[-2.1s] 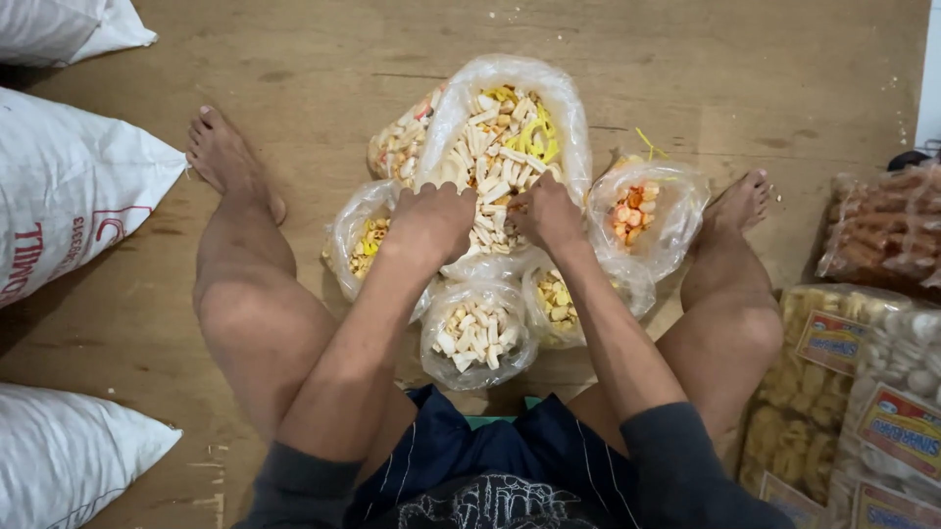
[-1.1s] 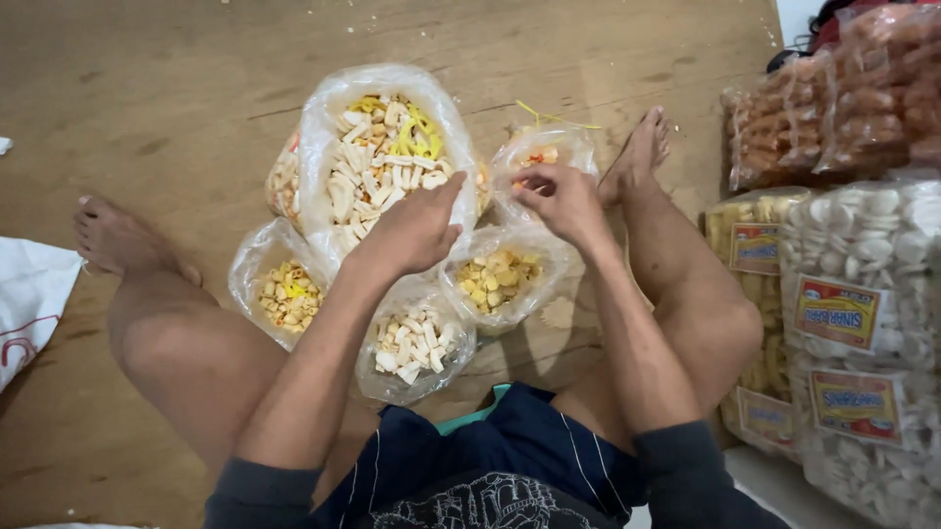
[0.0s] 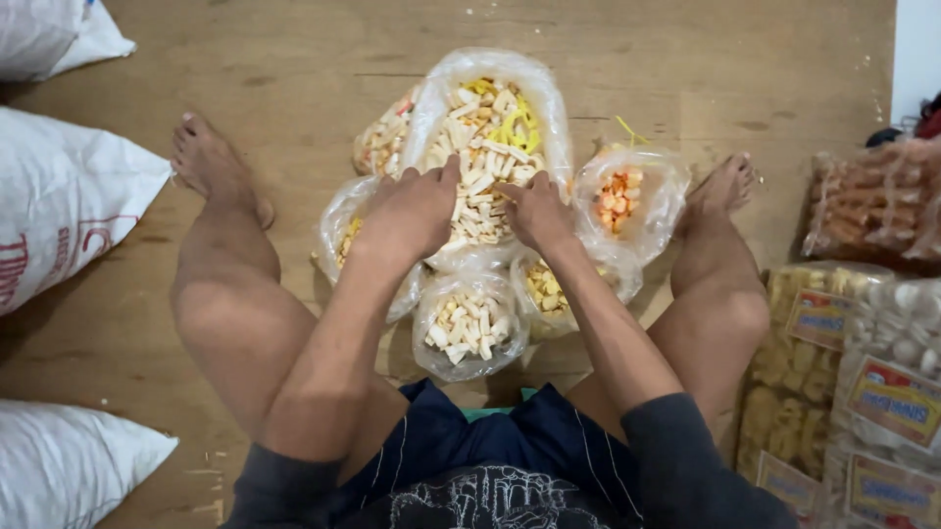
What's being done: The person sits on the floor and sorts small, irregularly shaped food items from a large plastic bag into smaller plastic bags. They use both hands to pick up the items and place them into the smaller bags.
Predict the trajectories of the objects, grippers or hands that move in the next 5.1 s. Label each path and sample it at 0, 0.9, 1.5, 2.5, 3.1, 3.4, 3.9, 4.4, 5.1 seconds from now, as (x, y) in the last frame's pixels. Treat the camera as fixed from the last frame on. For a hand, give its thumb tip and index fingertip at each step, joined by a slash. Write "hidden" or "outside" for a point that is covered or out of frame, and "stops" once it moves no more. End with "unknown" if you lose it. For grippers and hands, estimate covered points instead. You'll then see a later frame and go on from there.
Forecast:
white snack stick: hidden hidden hidden hidden hidden hidden hidden (501, 191) (497, 272)
left hand: (440, 225)/(449, 164) (420, 227)/(426, 183) (430, 229)/(435, 187) (399, 249)/(401, 247) (416, 238)/(418, 229) (416, 240)/(419, 229) (421, 243)/(417, 229) (434, 234)/(435, 222) (426, 243)/(436, 230)
right hand: (504, 209)/(497, 194) (498, 207)/(509, 201) (502, 211)/(510, 204) (507, 189)/(503, 177) (511, 204)/(512, 195) (507, 209)/(503, 200) (503, 212)/(503, 209) (498, 195)/(499, 188) (504, 261)/(493, 261)

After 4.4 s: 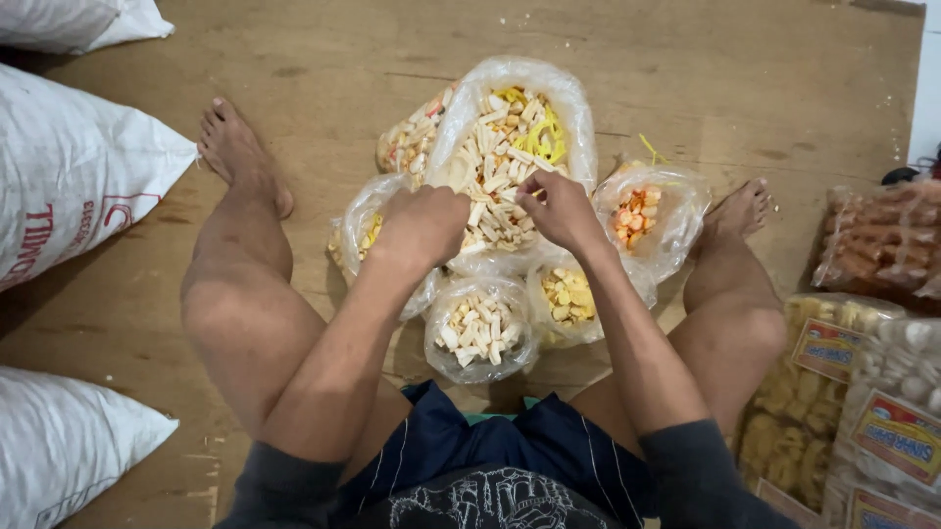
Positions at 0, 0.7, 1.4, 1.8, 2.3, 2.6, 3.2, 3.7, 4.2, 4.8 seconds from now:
white snack stick: (520, 198) (515, 277) hidden hidden hidden hidden hidden hidden hidden hidden
right hand: (518, 202)/(519, 196) (524, 267)/(511, 266) (499, 231)/(495, 216) (499, 243)/(502, 230) (516, 251)/(512, 233) (490, 239)/(475, 211) (489, 235)/(486, 222) (488, 312)/(482, 296) (524, 251)/(526, 228) (507, 172)/(512, 154)

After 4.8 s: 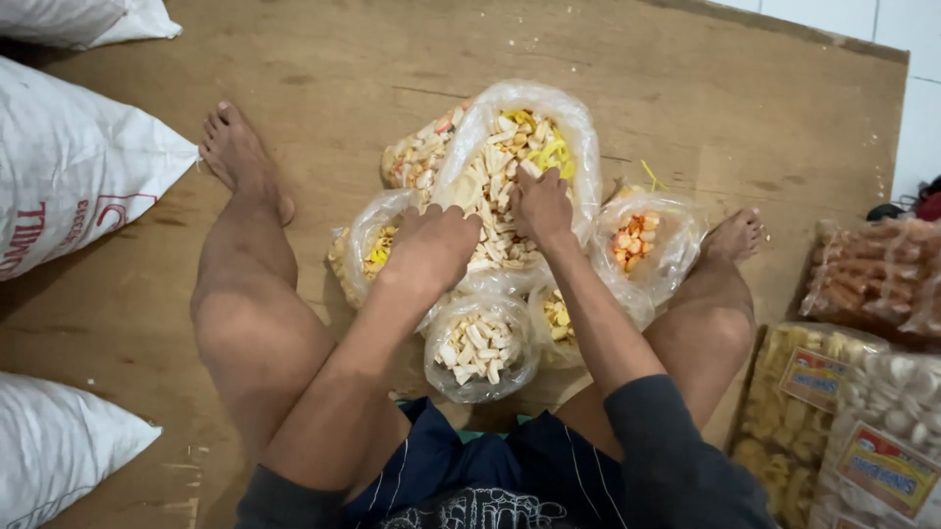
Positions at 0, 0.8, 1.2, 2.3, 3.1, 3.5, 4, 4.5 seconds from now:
left hand: (456, 251)/(466, 236) (454, 246)/(463, 234) (457, 246)/(467, 231) (488, 218)/(481, 211) (431, 263)/(436, 251) (448, 263)/(451, 248) (447, 265)/(449, 248) (484, 241)/(484, 222)
right hand: (513, 192)/(518, 174) (503, 227)/(501, 224) (490, 214)/(488, 203) (497, 211)/(485, 214) (505, 199)/(507, 173) (502, 203)/(503, 183) (507, 210)/(506, 200) (503, 215)/(494, 214)

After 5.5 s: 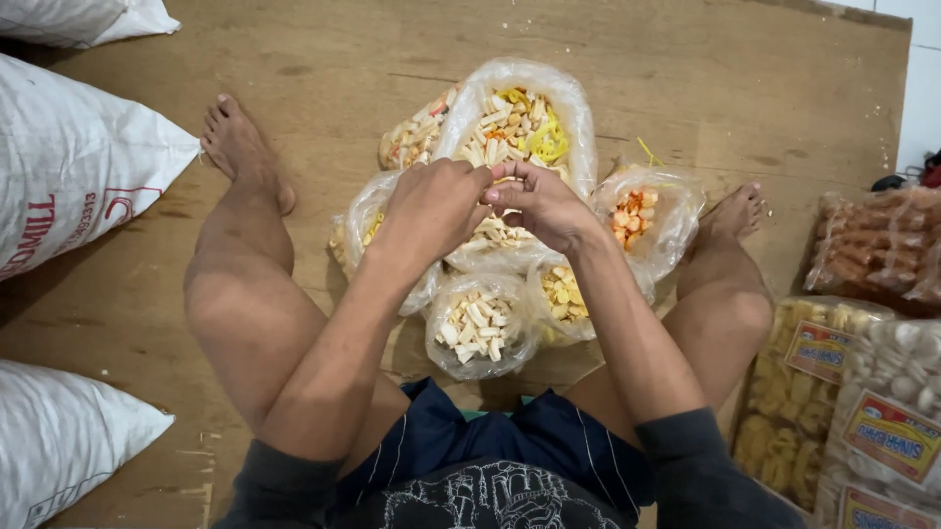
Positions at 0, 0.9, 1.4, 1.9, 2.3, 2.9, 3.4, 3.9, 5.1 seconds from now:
left hand: (483, 209)/(478, 203) (420, 253)/(422, 245) (434, 243)/(434, 234) (436, 244)/(435, 233) (443, 243)/(441, 234) (441, 246)/(443, 238) (443, 252)/(443, 239) (438, 244)/(437, 236) (439, 244)/(439, 239)
right hand: (485, 196)/(489, 174) (511, 200)/(500, 192) (490, 192)/(490, 184) (490, 204)/(487, 191) (503, 219)/(496, 202) (509, 246)/(501, 236) (501, 191)/(500, 174) (494, 196)/(498, 192) (501, 244)/(492, 237)

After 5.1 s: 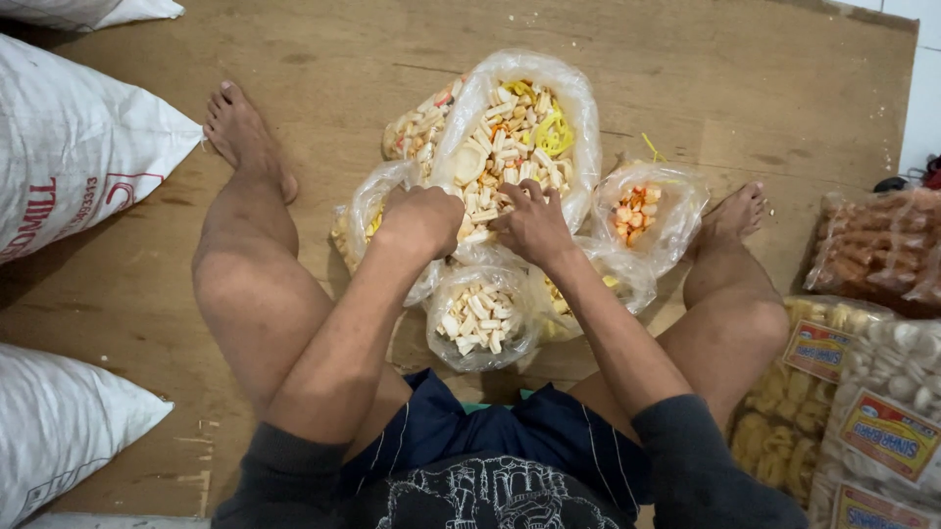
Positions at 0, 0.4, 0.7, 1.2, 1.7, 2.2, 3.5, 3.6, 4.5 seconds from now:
small yellow chip piece: hidden hidden hidden (510, 199) (547, 199) hidden hidden hidden hidden
left hand: (443, 238)/(442, 232) (446, 240)/(446, 234) (447, 241)/(449, 233) (487, 229)/(488, 216) (516, 207)/(516, 194) (509, 191)/(511, 182) (467, 212)/(465, 196) (471, 216)/(469, 198) (470, 207)/(472, 189)
right hand: (504, 239)/(495, 232) (497, 241)/(487, 231) (495, 238)/(494, 225) (513, 210)/(516, 197) (545, 209)/(542, 202) (564, 239)/(562, 232) (519, 210)/(517, 209) (516, 209)/(515, 209) (503, 176)/(510, 169)

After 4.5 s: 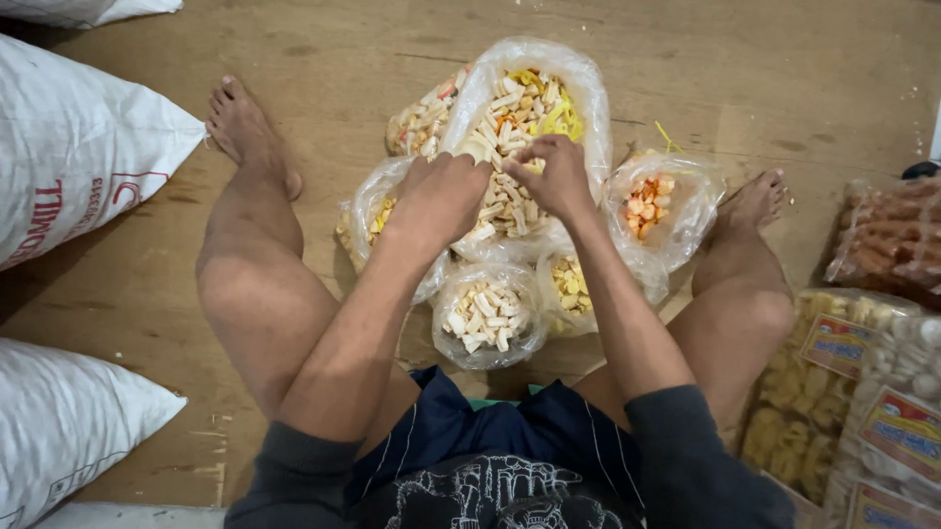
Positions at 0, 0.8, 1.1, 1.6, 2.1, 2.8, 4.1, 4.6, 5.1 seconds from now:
thin pale yellow chip piece: hidden hidden hidden (521, 166) (550, 187) hidden hidden hidden hidden
left hand: (474, 204)/(477, 186) (434, 224)/(433, 224) (434, 225)/(438, 219) (473, 205)/(474, 187) (547, 201)/(544, 186) (551, 221)/(550, 205) (467, 156)/(466, 158) (476, 178)/(477, 171) (462, 189)/(460, 176)
right hand: (508, 171)/(516, 163) (526, 199)/(525, 188) (521, 196)/(521, 194) (516, 173)/(516, 160) (557, 191)/(554, 172) (595, 251)/(592, 243) (491, 198)/(483, 174) (535, 224)/(527, 203) (549, 225)/(546, 200)

